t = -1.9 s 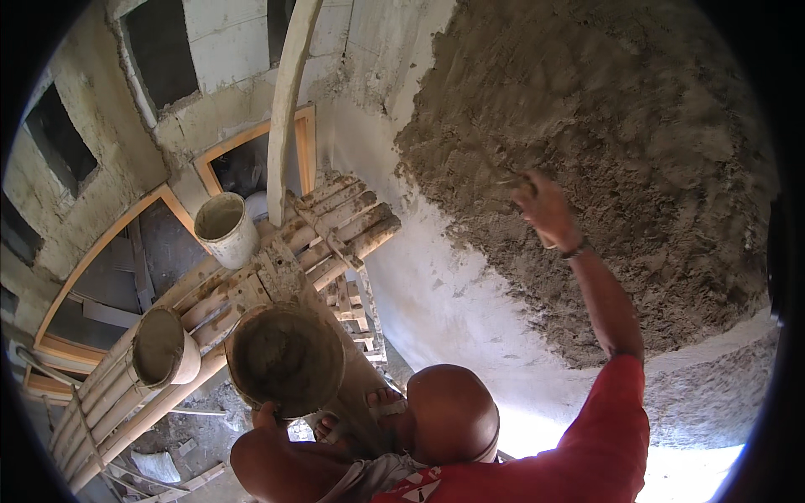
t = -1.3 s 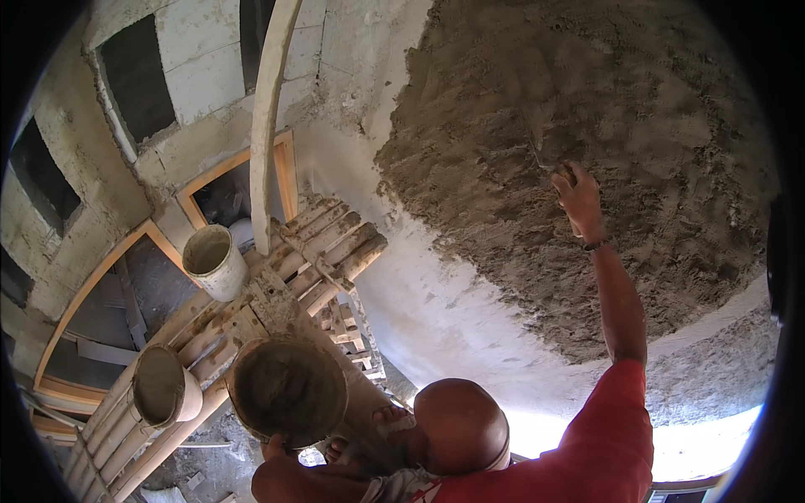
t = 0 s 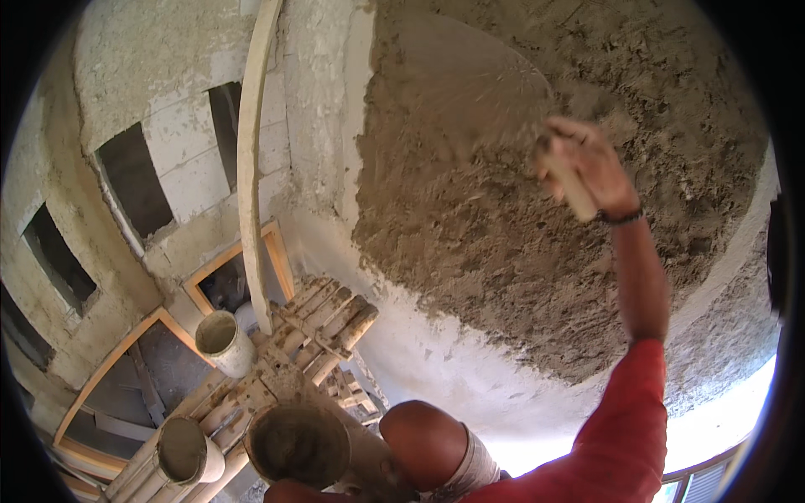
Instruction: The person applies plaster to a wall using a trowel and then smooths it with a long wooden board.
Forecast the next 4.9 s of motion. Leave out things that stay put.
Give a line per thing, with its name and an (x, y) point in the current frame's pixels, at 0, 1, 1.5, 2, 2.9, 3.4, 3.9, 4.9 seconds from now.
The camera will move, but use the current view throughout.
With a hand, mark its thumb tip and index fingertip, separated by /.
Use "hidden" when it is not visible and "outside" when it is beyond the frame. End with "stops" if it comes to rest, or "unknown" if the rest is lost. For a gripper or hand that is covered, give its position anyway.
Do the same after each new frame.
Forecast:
pointed metal trowel with wooden handle: (506, 107) (322, 412) (324, 445) (350, 439) (385, 432) (427, 413) (562, 267) (565, 296)
dark plaster bucket with wire handle: (299, 449) (307, 446) (306, 439) (329, 427) (362, 433) (352, 439) stops
left hand: (292, 474)/(285, 469) (299, 462)/(290, 452) (303, 473)/(296, 464) (318, 462)/(310, 447) (340, 467)/(333, 453) (329, 473)/(323, 460) stops
right hand: (557, 145)/(529, 127) (347, 408)/(343, 404) (352, 435)/(342, 431) (372, 437)/(367, 429) (420, 437)/(412, 426) (482, 417)/(474, 397) (572, 289)/(572, 270) (571, 310)/(574, 293)

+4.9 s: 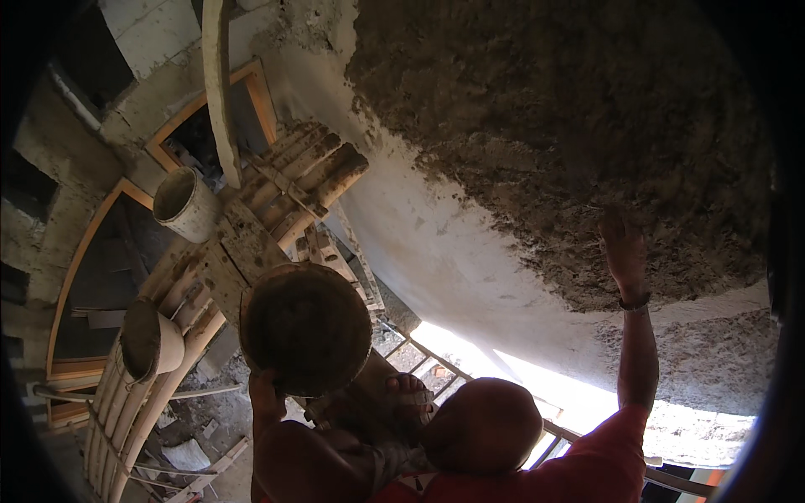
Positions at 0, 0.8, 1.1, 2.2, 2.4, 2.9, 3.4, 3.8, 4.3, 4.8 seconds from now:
pointed metal trowel with wooden handle: (599, 204) (569, 145) (484, 177) (487, 139) (568, 145) (339, 288) (362, 322) (434, 277) (429, 336) (439, 332)
dark plaster bucket with wire handle: (306, 329) (304, 331) (311, 326) (295, 334) (300, 329) (326, 321) (337, 310) (376, 294) (406, 310) (413, 326)
left hand: (272, 371)/(269, 354) (275, 378)/(270, 367) (291, 377)/(283, 364) (265, 372)/(266, 359) (272, 369)/(271, 356) (301, 360)/(294, 342) (302, 347)/(299, 325) (341, 320)/(343, 296) (369, 333)/(369, 310) (374, 356)/(371, 331)
right hand: (602, 224)/(611, 205) (578, 182)/(578, 163) (504, 201)/(513, 185) (519, 178)/(508, 151) (577, 164)/(578, 141) (378, 294)/(372, 288) (396, 334)/(392, 324) (466, 299)/(464, 290) (450, 352)/(455, 336) (471, 356)/(474, 338)

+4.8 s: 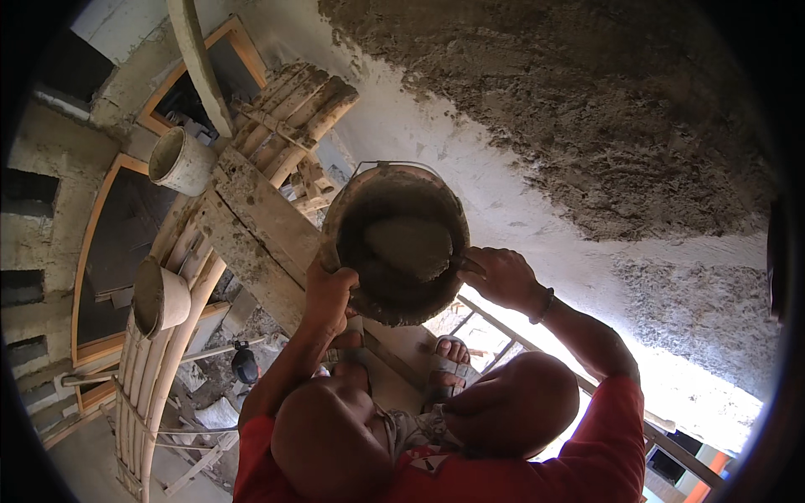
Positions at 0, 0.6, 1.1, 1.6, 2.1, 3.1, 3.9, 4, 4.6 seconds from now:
pointed metal trowel with wooden handle: (428, 251) (473, 215) (506, 186) (511, 147) (575, 176) (589, 99) (394, 313) (393, 313) (397, 279)
dark plaster bucket with wire handle: (396, 244) (368, 274) (370, 276) (364, 275) (358, 274) (365, 274) stops
left hand: (353, 277)/(352, 251) (328, 310)/(323, 283) (326, 314)/(320, 294) (318, 314)/(319, 298) (308, 311)/(310, 302) (323, 308)/(318, 285) (336, 310)/(332, 288) (335, 309)/(331, 287) (329, 304)/(327, 281)
right hand: (463, 280)/(468, 259) (516, 224)/(509, 219) (532, 217)/(531, 209) (526, 180)/(532, 169) (593, 214)/(598, 198) (599, 133)/(599, 112) (425, 314)/(415, 298) (426, 314)/(416, 296) (436, 297)/(431, 275)

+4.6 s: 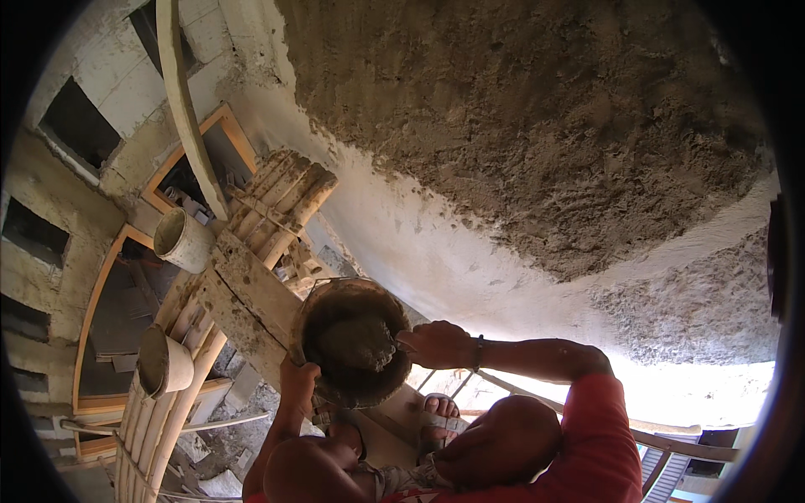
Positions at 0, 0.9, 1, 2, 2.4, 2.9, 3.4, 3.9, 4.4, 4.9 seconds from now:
pointed metal trowel with wooden handle: (375, 343) (624, 95) (597, 116) (529, 154) (605, 171) (634, 107) (472, 300) (473, 330) (487, 332) (494, 338)
dark plaster bucket with wire handle: (352, 342) (348, 342) (345, 343) (347, 338) (347, 330) (345, 331) (391, 328) (468, 311) (465, 319) (445, 318)
left hand: (317, 368)/(315, 349) (315, 367)/(310, 347) (310, 371)/(304, 350) (311, 363)/(309, 347) (308, 354)/(304, 352) (307, 342)/(305, 345) (352, 335)/(346, 330) (432, 305)/(432, 293) (427, 316)/(428, 305) (407, 323)/(409, 307)
right hand: (412, 356)/(405, 338) (639, 125)/(634, 105) (616, 136)/(613, 114) (561, 192)/(567, 171) (645, 202)/(652, 167) (658, 127)/(647, 113) (513, 310)/(501, 301) (496, 348)/(490, 336) (513, 351)/(514, 334) (540, 357)/(538, 328)

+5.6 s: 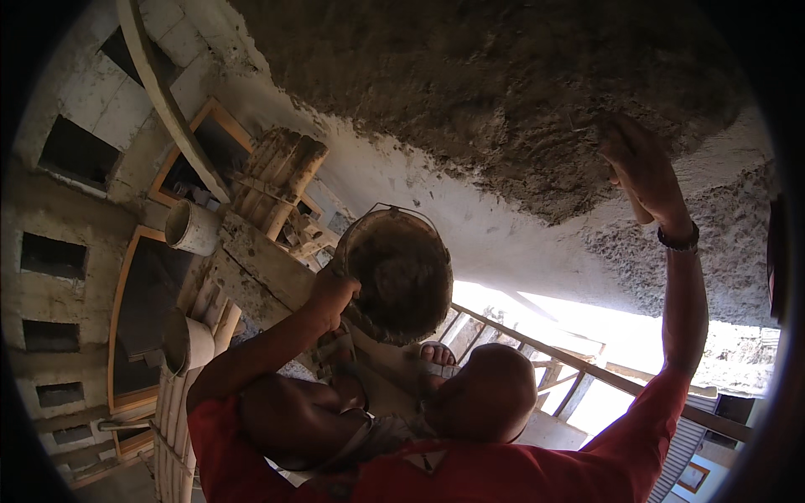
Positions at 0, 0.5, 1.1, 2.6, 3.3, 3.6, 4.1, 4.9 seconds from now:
pointed metal trowel with wooden handle: (594, 126) (480, 164) (534, 102) (439, 225) (434, 268) (449, 255) (441, 267) (518, 226)
dark plaster bucket with wire handle: (394, 275) (388, 272) (362, 280) (393, 260) (411, 257) (414, 258) (389, 263) (374, 284)
left hand: (359, 284)/(356, 274) (339, 281)/(337, 262) (309, 305)/(305, 285) (352, 275)/(351, 258) (366, 267)/(367, 252) (373, 267)/(372, 253) (343, 276)/(345, 257) (324, 310)/(324, 298)
right hand: (602, 141)/(599, 122) (508, 183)/(509, 172) (577, 134)/(578, 117) (476, 235)/(477, 230) (475, 285)/(468, 267) (487, 278)/(484, 260) (508, 290)/(504, 259) (546, 245)/(547, 239)

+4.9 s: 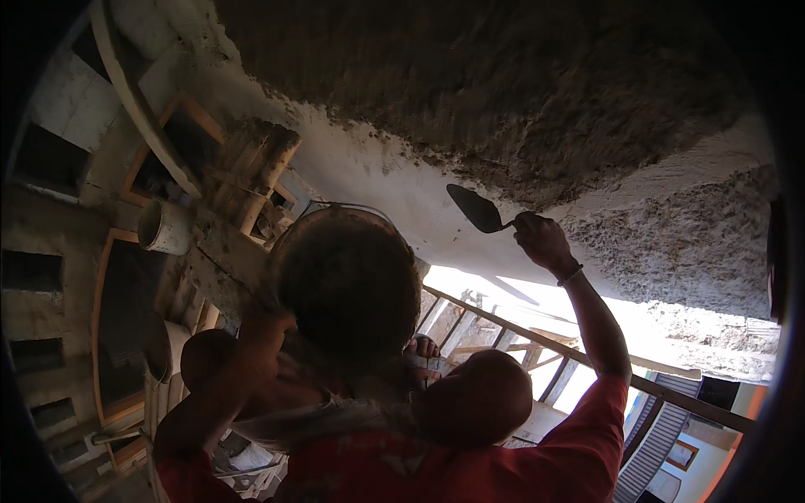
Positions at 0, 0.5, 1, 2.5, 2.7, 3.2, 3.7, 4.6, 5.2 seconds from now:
pointed metal trowel with wooden handle: (487, 216) (507, 158) (567, 120) (483, 151) (515, 156) (589, 102) hidden (420, 204) (398, 259)
dark plaster bucket with wire handle: (343, 288) (345, 291) (345, 295) (353, 298) (358, 305) (362, 292) (363, 291) (366, 255) (365, 252)
left hand: (294, 320)/(294, 307) (299, 320)/(294, 295) (300, 324)/(293, 310) (305, 327)/(300, 298) (311, 323)/(306, 299) (321, 305)/(319, 287) (320, 303)/(314, 284) (322, 274)/(320, 253) (326, 269)/(320, 246)
right hand: (517, 234)/(518, 227) (542, 179)/(541, 166) (610, 149)/(612, 130) (514, 184)/(513, 173) (549, 191)/(549, 177) (644, 152)/(651, 120) unknown

